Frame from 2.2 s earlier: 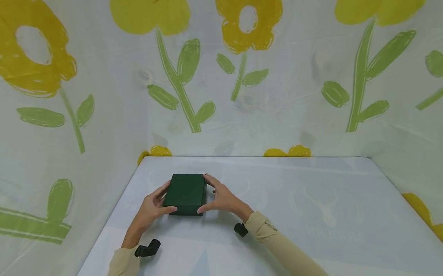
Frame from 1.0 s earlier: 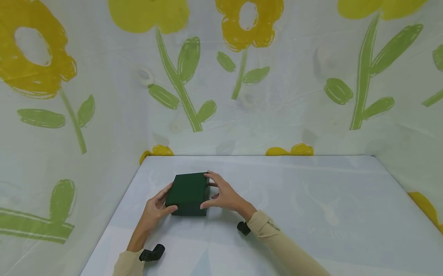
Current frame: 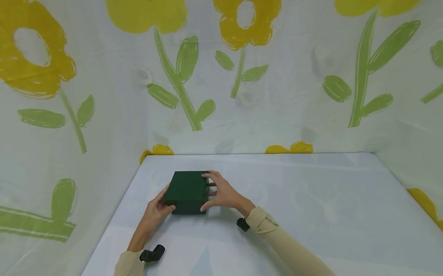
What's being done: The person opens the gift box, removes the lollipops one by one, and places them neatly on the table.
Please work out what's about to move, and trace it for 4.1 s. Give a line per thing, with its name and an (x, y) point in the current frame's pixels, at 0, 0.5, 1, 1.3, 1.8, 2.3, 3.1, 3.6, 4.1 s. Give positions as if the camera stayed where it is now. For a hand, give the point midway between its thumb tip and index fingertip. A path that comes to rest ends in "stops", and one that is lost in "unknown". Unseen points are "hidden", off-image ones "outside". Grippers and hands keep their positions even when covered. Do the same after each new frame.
dark green box lid: (187, 189) (186, 186) (185, 176) (187, 172) (194, 167) (206, 157) (220, 149) (231, 149) (237, 154)
left hand: (171, 196) (170, 193) (167, 181) (170, 175) (178, 166) (186, 159) (202, 153) (213, 153) (220, 157)
right hand: (199, 192) (198, 191) (200, 181) (203, 173) (210, 167) (220, 159) (236, 153) (245, 154) (249, 158)

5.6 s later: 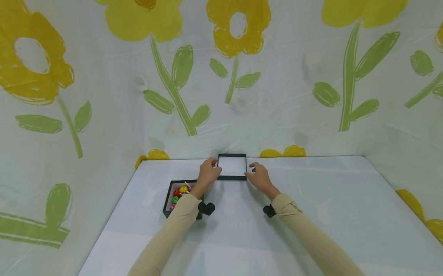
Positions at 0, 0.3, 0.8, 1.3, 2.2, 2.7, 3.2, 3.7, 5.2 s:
left hand: (217, 165) (211, 161) (186, 167) (170, 176) (167, 197) (168, 199) stops
right hand: (246, 170) (247, 169) (238, 170) (222, 176) (193, 189) (187, 190) (182, 198) stops

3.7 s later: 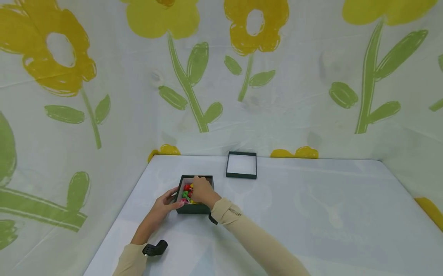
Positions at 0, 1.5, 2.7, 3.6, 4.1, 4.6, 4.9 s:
yellow lollipop: hidden hidden (196, 189) (208, 178) (217, 174) (225, 174) (227, 177)
right hand: (191, 193) (191, 194) (191, 191) (206, 176) (214, 173) (223, 172) (225, 175)

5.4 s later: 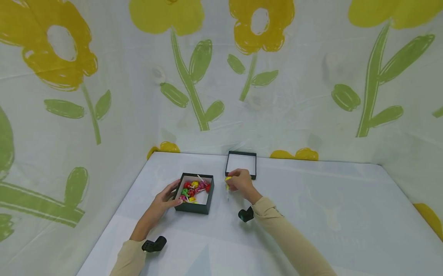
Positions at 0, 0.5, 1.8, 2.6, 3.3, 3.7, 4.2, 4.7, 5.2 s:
right hand: (226, 179) (230, 181) (233, 176) (212, 178) (197, 184) (192, 189) (188, 188) (185, 193) (184, 186)

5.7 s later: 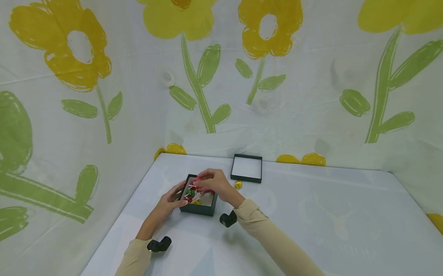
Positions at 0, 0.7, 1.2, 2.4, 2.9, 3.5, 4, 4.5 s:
red lollipop: (197, 181) (206, 176) (213, 176) (237, 178) (245, 182) (252, 186) stops
right hand: (194, 180) (202, 175) (211, 173) (235, 172) (243, 174) (249, 181) (251, 185) (249, 186)

